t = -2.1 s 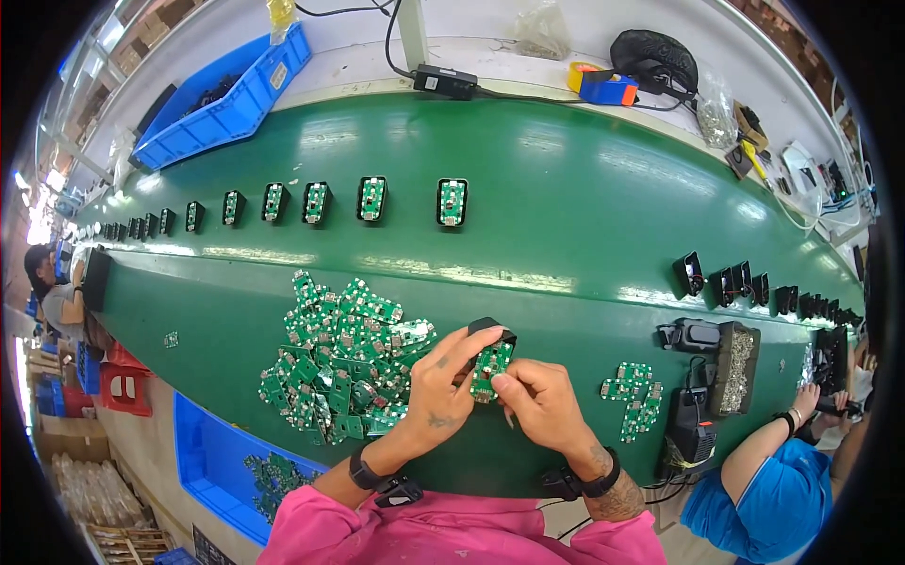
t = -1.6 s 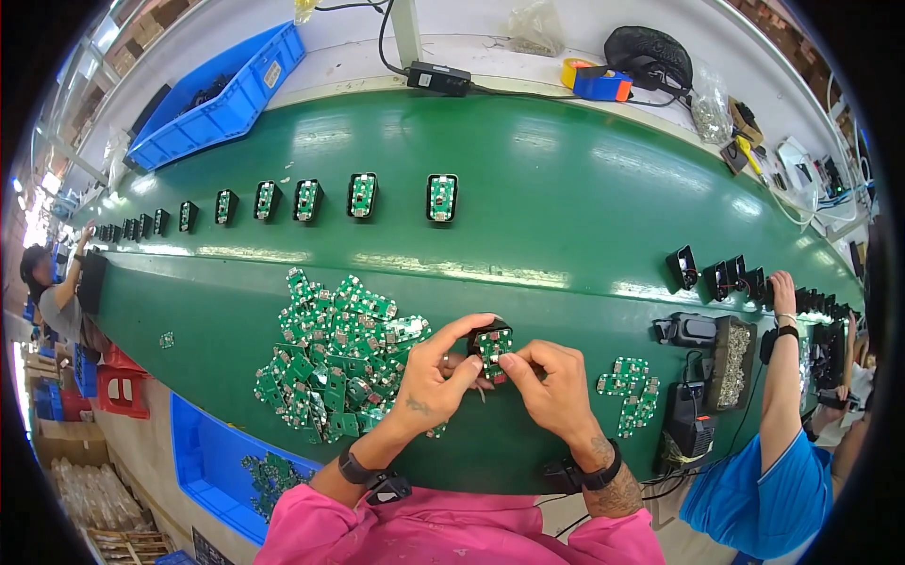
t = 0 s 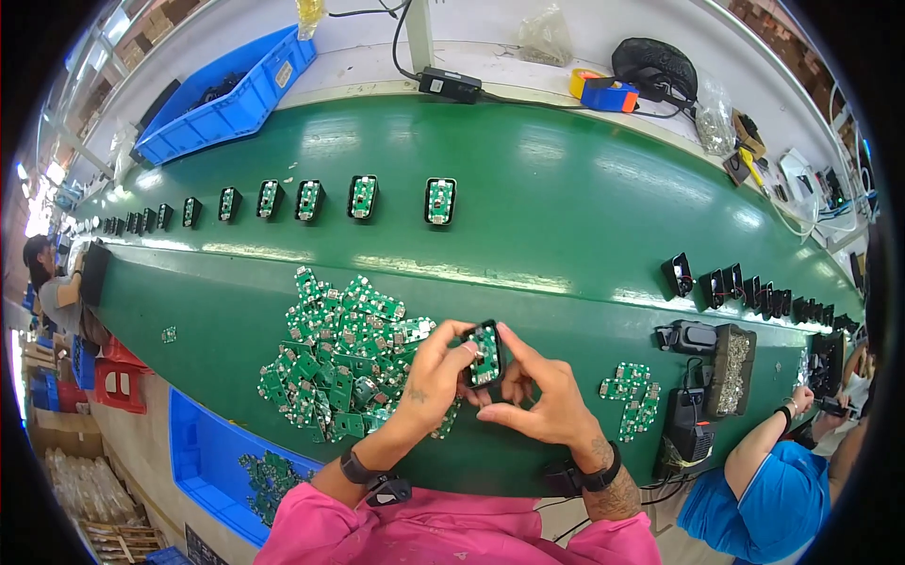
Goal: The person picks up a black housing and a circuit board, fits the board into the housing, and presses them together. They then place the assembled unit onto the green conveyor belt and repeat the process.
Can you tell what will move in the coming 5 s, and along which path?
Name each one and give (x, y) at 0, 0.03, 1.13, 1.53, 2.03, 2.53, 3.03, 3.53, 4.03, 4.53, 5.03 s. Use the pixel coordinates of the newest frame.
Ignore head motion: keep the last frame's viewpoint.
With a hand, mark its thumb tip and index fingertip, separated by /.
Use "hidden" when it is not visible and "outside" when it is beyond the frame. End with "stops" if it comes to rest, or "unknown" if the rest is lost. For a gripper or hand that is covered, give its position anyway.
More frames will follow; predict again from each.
black plastic housing: (482, 355) (483, 358) (491, 209) stops
green circuit board: (484, 353) (484, 356) (491, 206) stops
black plastic housing: (677, 275) (677, 275) (677, 275) (674, 279) (535, 407) (540, 411) (532, 398) (520, 399) (520, 396) (523, 399) (533, 398)
green circuit board: hidden hidden hidden hidden (621, 391) (621, 391) (617, 389) (583, 413) (542, 413) (539, 413) (533, 402)
left hand: (471, 345)/(482, 333) (472, 346)/(485, 337) (466, 343)/(477, 341) (507, 384)/(511, 354) (510, 421)/(536, 386) (516, 437)/(532, 420) (520, 422)/(531, 417) (526, 409)/(532, 405) (520, 409)/(535, 400) (516, 415)/(536, 402) (525, 423)/(538, 361)
right hand: (488, 404)/(504, 326) (485, 408)/(501, 328) (530, 239)/(555, 185) (653, 286)/(672, 274) (509, 420)/(527, 401) (521, 441)/(529, 440) (615, 397)/(641, 390) (596, 412)/(609, 398) (555, 407)/(560, 397) (554, 406)/(559, 398) (546, 403)/(550, 401)

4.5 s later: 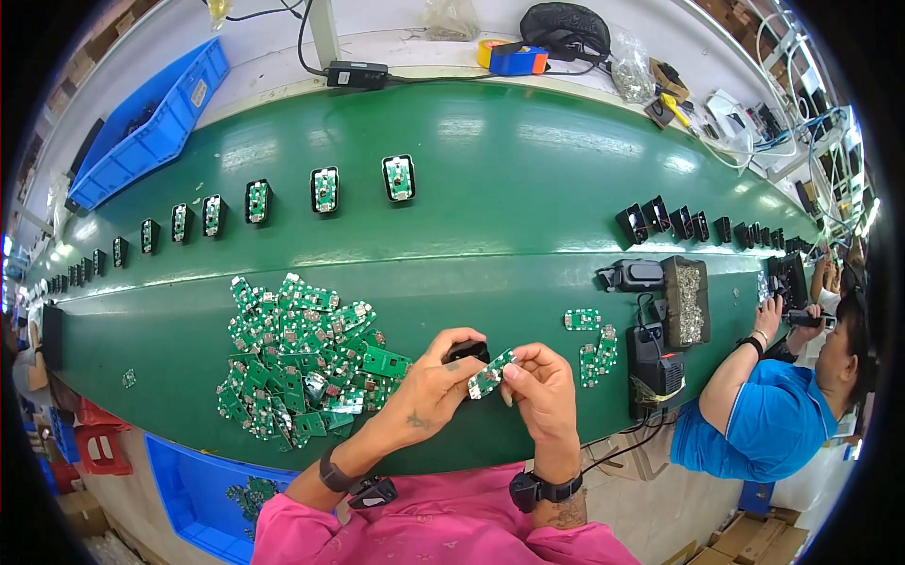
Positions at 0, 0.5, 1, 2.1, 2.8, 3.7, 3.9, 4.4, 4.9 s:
black plastic housing: (467, 359) (476, 354) (476, 358) (472, 356) (476, 358) (426, 317) (404, 316) stops
green circuit board: (492, 374) (484, 365) (473, 369) (480, 365) (483, 370) (437, 324) (413, 321) (421, 338) (425, 324)
left hand: (471, 382)/(488, 365) (482, 388)/(481, 324) (475, 377)/(483, 329) (474, 373)/(483, 327) (477, 382)/(492, 337) (437, 347)/(412, 292) (426, 348)/(397, 291) (407, 336)/(399, 298) (395, 338)/(388, 291)
right hand: (508, 366)/(511, 357) (499, 365)/(503, 362) (489, 376)/(483, 361) (490, 378)/(493, 378) (494, 382)/(499, 383) (450, 320)/(450, 318) (426, 313)/(427, 319) (420, 341)/(438, 354) (432, 333)/(444, 341)

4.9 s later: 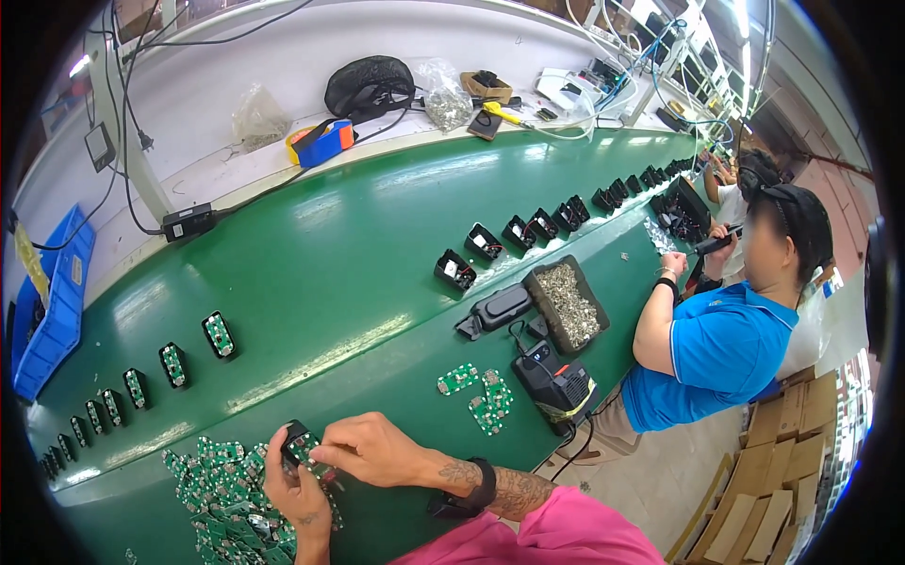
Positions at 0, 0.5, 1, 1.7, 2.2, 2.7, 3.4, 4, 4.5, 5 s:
green circuit board: (307, 451) (312, 444) (310, 441) (296, 453) (292, 450) (293, 447) (284, 443) (292, 438) (291, 467) (297, 462)
left hand: (299, 464)/(273, 428) (306, 461)/(289, 421) (306, 451)/(299, 429) (315, 454)/(305, 426) (312, 451)/(302, 426) (313, 450)/(303, 423) (312, 450)/(283, 423) (310, 452)/(279, 421) (316, 465)/(294, 424) (311, 460)/(286, 419)
right hand: (317, 455)/(334, 454) (319, 442)/(335, 444) (321, 447)/(312, 420) (331, 449)/(313, 418) (329, 446)/(311, 413) (331, 443)/(311, 410) (328, 457)/(310, 419) (335, 438)/(330, 431) (327, 470)/(341, 475) (328, 452)/(336, 462)

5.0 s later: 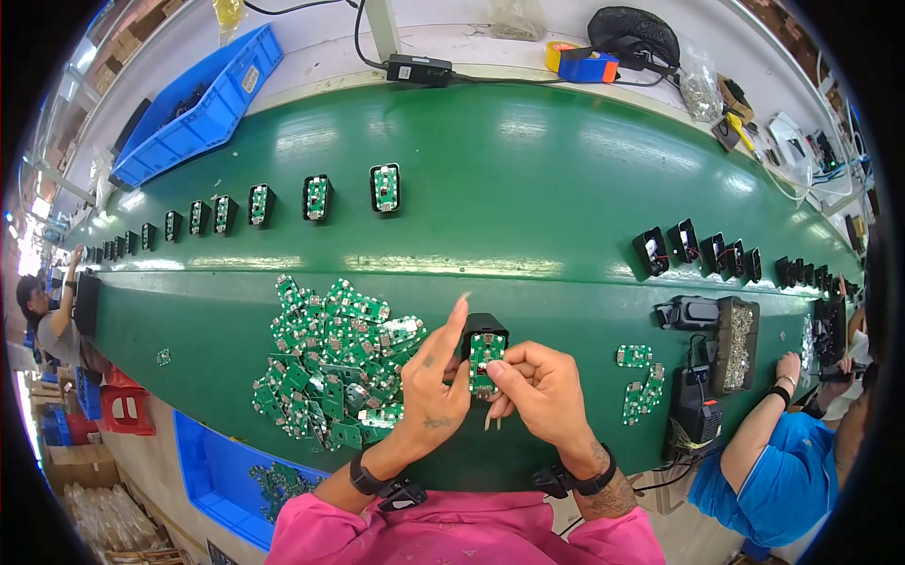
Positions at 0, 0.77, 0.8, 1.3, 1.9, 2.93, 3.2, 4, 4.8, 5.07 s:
black plastic housing: (484, 343) (498, 345) (496, 345) (504, 349) (509, 294) (446, 205) stops
green circuit board: (486, 363) (500, 348) (497, 348) (505, 354) (509, 291) (446, 203) stops
black plastic housing: (651, 253) (651, 253) (651, 253) (651, 253) (651, 253) (640, 248) (536, 362) (489, 367) (497, 382) (499, 389)
green circuit board: (635, 356) (635, 356) (635, 356) (635, 356) (635, 356) (635, 356) (635, 356) (550, 397) (542, 445) (554, 395)
left hand: (462, 360)/(471, 307) (475, 358)/(485, 319) (475, 357)/(484, 320) (480, 349)/(479, 326) (470, 351)/(445, 304) (514, 385)/(515, 353) (533, 407)/(524, 346) (502, 388)/(504, 377) (512, 394)/(508, 387) (512, 396)/(513, 390)
right hand: (493, 362)/(491, 375) (500, 347)/(510, 365) (500, 350)/(512, 365) (501, 353)/(498, 316) (513, 287)/(515, 262) (629, 267)/(653, 255) (531, 390)/(553, 352) (512, 448)/(550, 401) (542, 460)/(540, 445) (557, 409)/(564, 382)

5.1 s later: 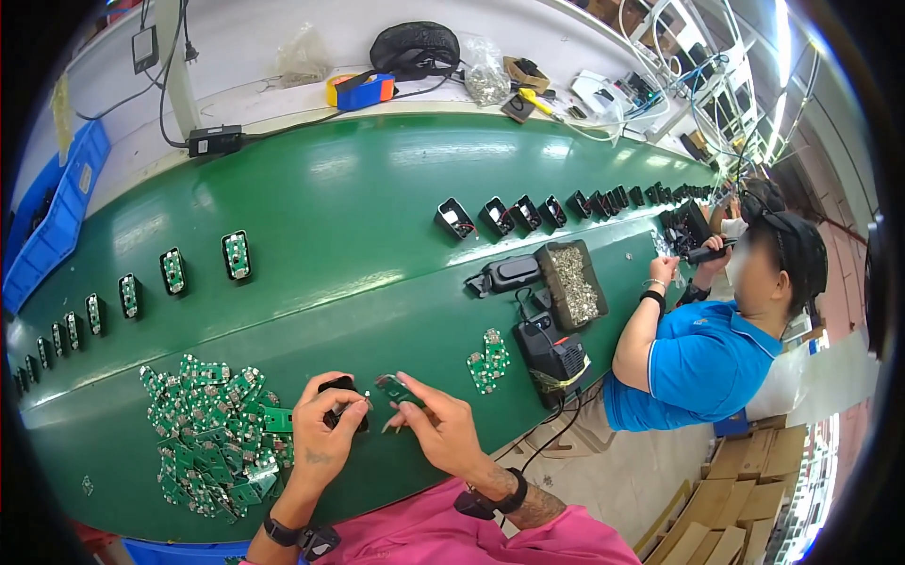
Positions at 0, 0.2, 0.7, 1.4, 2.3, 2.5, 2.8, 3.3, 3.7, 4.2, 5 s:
black plastic housing: (341, 403) (347, 405) (330, 399) (326, 378) (330, 374) (335, 376) (309, 382) (276, 362) (280, 365) (291, 367) (291, 359)
green circuit board: (396, 391) (389, 384) (342, 396) (339, 383) (329, 385) (318, 389) (296, 381) (287, 373) (299, 379) (310, 391) (293, 375)
left hand: (360, 407)/(360, 401) (375, 406)/(372, 402) (361, 414)/(348, 384) (337, 395)/(322, 354) (336, 396)/(323, 350) (332, 392)/(317, 350) (311, 377)/(294, 341) (302, 375)/(274, 330) (307, 389)/(278, 342) (320, 397)/(303, 348) (304, 392)/(269, 345)
right hand: (407, 403)/(402, 378) (393, 401)/(391, 382) (375, 407)/(362, 390) (366, 404)/(347, 379) (346, 389)/(339, 368) (333, 390)/(328, 379) (307, 369)/(307, 363) (305, 362)/(302, 367) (318, 389)/(323, 388) (333, 392)/(341, 388) (304, 376)/(316, 370)

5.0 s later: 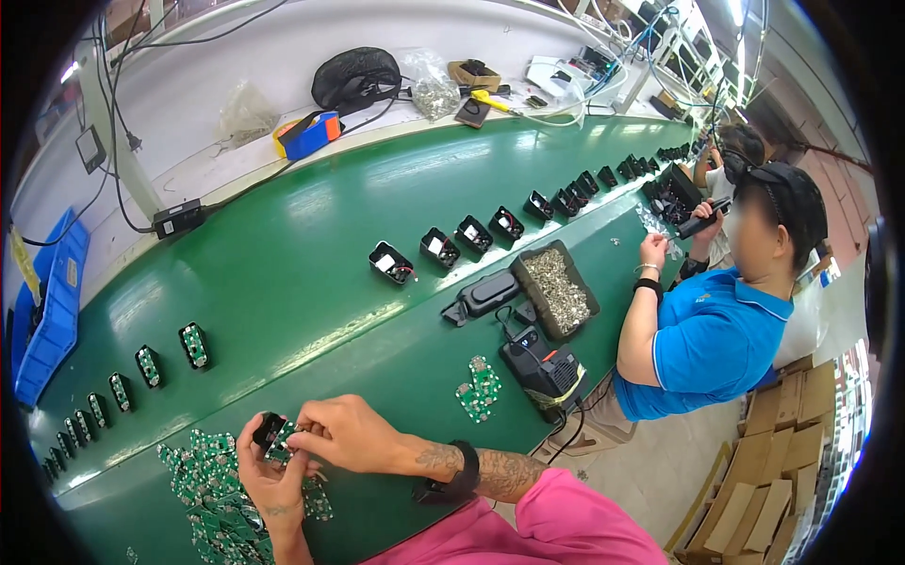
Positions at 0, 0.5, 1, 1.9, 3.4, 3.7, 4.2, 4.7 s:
black plastic housing: (271, 434) (282, 437) (278, 435) (280, 428) (293, 435) (296, 435) (288, 427) (257, 318)
green circuit board: (283, 442) (291, 443) (280, 450) (283, 444) (294, 435) (296, 438) (270, 368) (256, 317)
left hand: (300, 453)/(260, 415) (306, 453)/(273, 421) (282, 449)/(261, 417) (285, 448)/(263, 410) (291, 443)/(278, 415) (289, 442)/(281, 417) (292, 448)/(263, 419) (311, 437)/(293, 410)
right hand: (294, 440)/(306, 432) (290, 432)/(304, 446) (290, 453)/(312, 455) (293, 452)/(313, 449) (304, 436)/(283, 403) (301, 436)/(279, 404) (300, 435)/(276, 407) (256, 313)/(258, 297)

